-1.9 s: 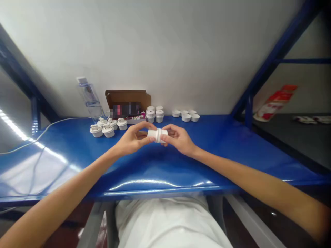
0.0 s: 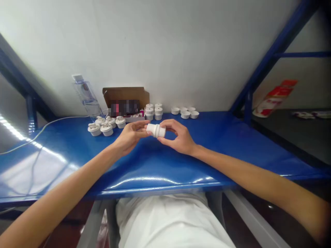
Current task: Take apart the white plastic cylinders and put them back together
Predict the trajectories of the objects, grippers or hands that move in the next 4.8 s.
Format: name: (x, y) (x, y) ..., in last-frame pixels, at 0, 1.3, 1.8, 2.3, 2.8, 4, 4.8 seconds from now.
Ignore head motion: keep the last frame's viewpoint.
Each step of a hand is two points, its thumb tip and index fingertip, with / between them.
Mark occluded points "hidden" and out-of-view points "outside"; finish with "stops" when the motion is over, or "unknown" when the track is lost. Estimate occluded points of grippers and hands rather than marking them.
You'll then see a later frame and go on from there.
white plastic cylinder cap: (162, 132) (164, 133) (165, 136) (168, 131) (167, 132) (171, 117) (167, 105)
white plastic cylinder base: (152, 130) (153, 133) (156, 136) (165, 132) hidden (169, 124) (167, 111)
left hand: (153, 133)/(152, 123) (158, 141)/(153, 130) (155, 124)/(158, 135) (161, 124)/(162, 134) (162, 126)/(161, 130) (169, 135)/(168, 125) (142, 121)/(141, 116)
right hand: (160, 139)/(160, 128) (162, 127)/(158, 130) (164, 134)/(159, 130) (168, 123)/(167, 128) (165, 122)/(170, 132) (168, 116)/(172, 117) (175, 112)/(174, 108)

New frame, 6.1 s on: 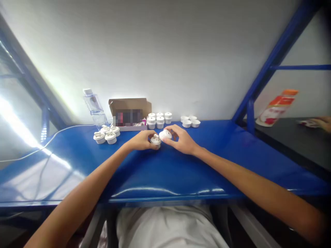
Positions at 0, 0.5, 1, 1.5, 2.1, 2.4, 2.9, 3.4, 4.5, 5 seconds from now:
white plastic cylinder cap: (165, 135) (165, 139) (168, 133) (168, 134) (174, 137) (176, 127) (171, 119) stops
white plastic cylinder base: (155, 142) (157, 139) (159, 133) (160, 135) (168, 138) (175, 133) (171, 125) stops
white plastic cylinder cap: (187, 123) (187, 123) (187, 123) (187, 123) (187, 123) (187, 123) (187, 123) (175, 134) (165, 135) (166, 132)
white plastic cylinder base: (115, 130) (115, 130) (115, 130) (115, 130) (115, 130) (115, 130) (115, 130) hidden (159, 141) (158, 132)
left hand: (159, 149)/(159, 140) (156, 147)/(160, 134) (161, 126)/(160, 141) (167, 142)/(164, 133) (168, 144)/(172, 135) (164, 147)/(165, 142) (163, 148)/(163, 144) (126, 131)/(122, 125) (162, 148)/(162, 139) (161, 138)/(160, 133)
right hand: (164, 140)/(164, 132) (166, 145)/(162, 136) (170, 140)/(164, 134) (166, 133)/(165, 135) (171, 127)/(174, 139) (174, 128)/(179, 125) (174, 133)/(171, 127) (174, 129)/(173, 126) (164, 141)/(163, 132) (166, 139)/(165, 128)

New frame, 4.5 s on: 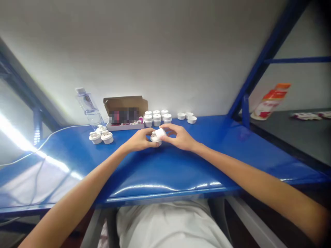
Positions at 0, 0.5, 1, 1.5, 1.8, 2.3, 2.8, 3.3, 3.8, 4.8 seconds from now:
white plastic cylinder cap: (161, 133) (162, 130) (162, 135) (161, 135) (157, 139) (158, 140) (166, 137) (167, 134) (160, 132) (167, 131)
white plastic cylinder base: (156, 139) (153, 130) (153, 135) (153, 135) (150, 139) (152, 139) (154, 137) (157, 134) (153, 132) (158, 133)
left hand: (158, 146)/(158, 137) (157, 136)/(156, 131) (155, 126)/(155, 139) (154, 124)/(154, 136) (155, 127)/(154, 139) (157, 126)/(155, 137) (166, 141)/(164, 131) (165, 139)/(164, 131) (153, 123)/(154, 132) (164, 135)/(160, 128)
right hand: (161, 139)/(159, 129) (163, 137)/(161, 126) (164, 140)/(160, 136) (161, 142)/(157, 133) (164, 143)/(154, 144) (160, 143)/(159, 134) (165, 129)/(163, 136) (168, 125)/(168, 135) (163, 137)/(161, 129) (168, 124)/(166, 131)

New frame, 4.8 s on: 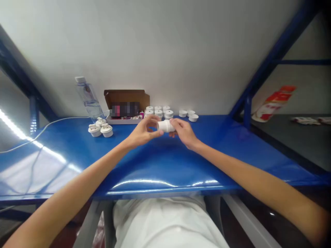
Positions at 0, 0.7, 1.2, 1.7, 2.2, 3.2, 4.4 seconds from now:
white plastic cylinder cap: (171, 125) (174, 109) stops
white plastic cylinder base: (162, 127) (174, 114) stops
white plastic cylinder cap: (183, 113) (182, 113) (182, 113) (175, 131) (167, 129) (167, 130) (180, 124)
white plastic cylinder base: (107, 131) (107, 131) (107, 131) (132, 134) (163, 137) (158, 130) (181, 130)
left hand: (166, 130)/(161, 124) (161, 139)/(161, 134) (143, 128)/(141, 123) (136, 131)/(133, 124) (161, 142)/(160, 132) (161, 125)/(162, 136) (165, 143)/(162, 135)
right hand: (170, 120)/(167, 126) (177, 114)/(176, 113) (183, 116)/(179, 111) (178, 123)/(175, 125) (166, 131)/(166, 124) (166, 141)/(166, 129) (176, 126)/(175, 121)

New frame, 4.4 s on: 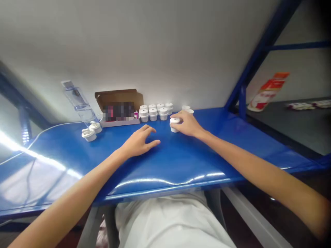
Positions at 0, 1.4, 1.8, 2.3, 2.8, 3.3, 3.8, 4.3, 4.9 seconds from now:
white plastic cylinder cap: (175, 122) (170, 110) stops
white plastic cylinder base: (175, 128) (170, 116) stops
white plastic cylinder cap: (190, 112) (183, 112) (173, 125) (154, 133) (159, 132) (159, 130) (160, 129) (180, 108) (177, 104)
white plastic cylinder base: (89, 135) (89, 136) (125, 136) (152, 140) (149, 133) (149, 131) (151, 132) (179, 113) (177, 110)
white plastic cylinder base: (95, 127) (95, 127) (95, 127) (95, 127) (95, 127) (95, 127) (95, 127) (95, 127) (102, 128)
left hand: (160, 142)/(158, 135) (100, 135)/(90, 132) (130, 139)/(128, 132) (160, 147)/(155, 129) (155, 137)/(151, 130) (157, 135)/(151, 130) (158, 140)/(155, 132) (141, 128)/(140, 129) (115, 119)/(113, 119)
right hand: (171, 124)/(170, 119) (183, 115)/(183, 111) (174, 124)/(170, 121) (158, 138)/(152, 127) (161, 140)/(157, 130) (159, 131)/(160, 123) (160, 129)/(157, 128) (180, 117)/(184, 110) (182, 118)/(185, 106)

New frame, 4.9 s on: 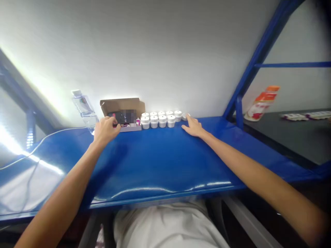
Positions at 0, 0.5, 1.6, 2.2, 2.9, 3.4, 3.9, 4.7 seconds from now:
white plastic cylinder cap: (185, 116) (179, 129) (162, 140) (164, 143) (161, 140) (164, 139) (170, 133) (179, 117)
white plastic cylinder base: (106, 134) (113, 135) (153, 144) (154, 144) (153, 141) (156, 142) (167, 139) (178, 123)
left hand: (118, 125)/(116, 125) (119, 136)/(117, 132) (159, 146)/(157, 141) (161, 147)/(156, 142) (159, 142)/(154, 139) (160, 147)/(158, 139) (160, 147)/(157, 143) (155, 146)/(151, 142)
right hand: (182, 126)/(185, 114) (176, 131)/(176, 125) (162, 149)/(159, 136) (159, 138)/(160, 144) (161, 138)/(159, 134) (162, 134)/(161, 138) (168, 131)/(171, 129) (179, 126)/(179, 127)

